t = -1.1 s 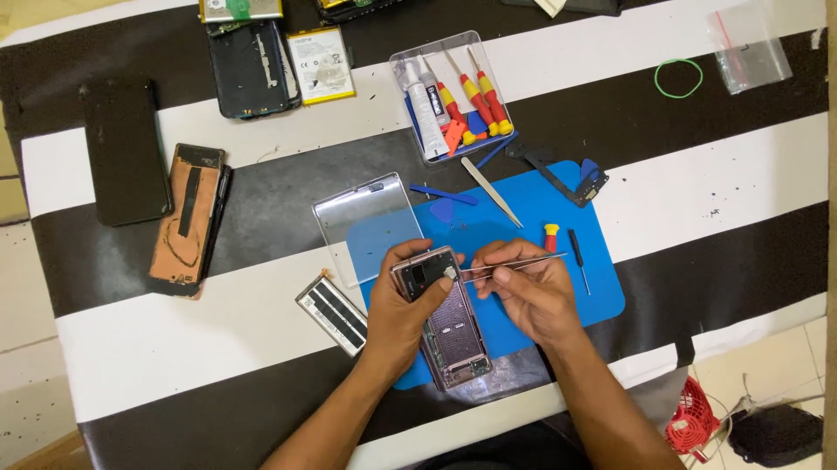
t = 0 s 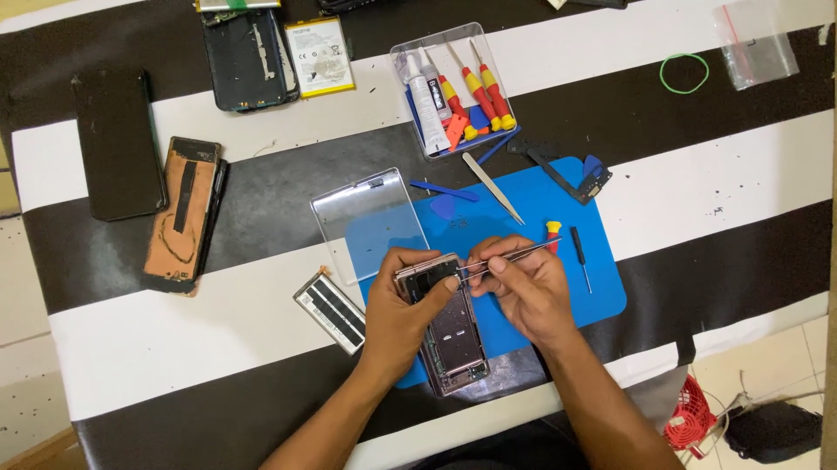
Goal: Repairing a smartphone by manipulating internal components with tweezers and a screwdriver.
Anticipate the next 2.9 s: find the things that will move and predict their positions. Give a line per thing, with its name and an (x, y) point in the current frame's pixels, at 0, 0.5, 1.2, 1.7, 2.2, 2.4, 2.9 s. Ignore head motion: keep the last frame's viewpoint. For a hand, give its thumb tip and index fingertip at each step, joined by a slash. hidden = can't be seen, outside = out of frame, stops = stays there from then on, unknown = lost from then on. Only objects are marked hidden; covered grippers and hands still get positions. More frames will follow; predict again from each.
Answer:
left hand: (453, 281)/(437, 261) (450, 278)/(437, 264) (454, 276)/(435, 266) (455, 279)/(434, 267) (447, 278)/(425, 275) (447, 274)/(426, 268) (449, 279)/(427, 277)

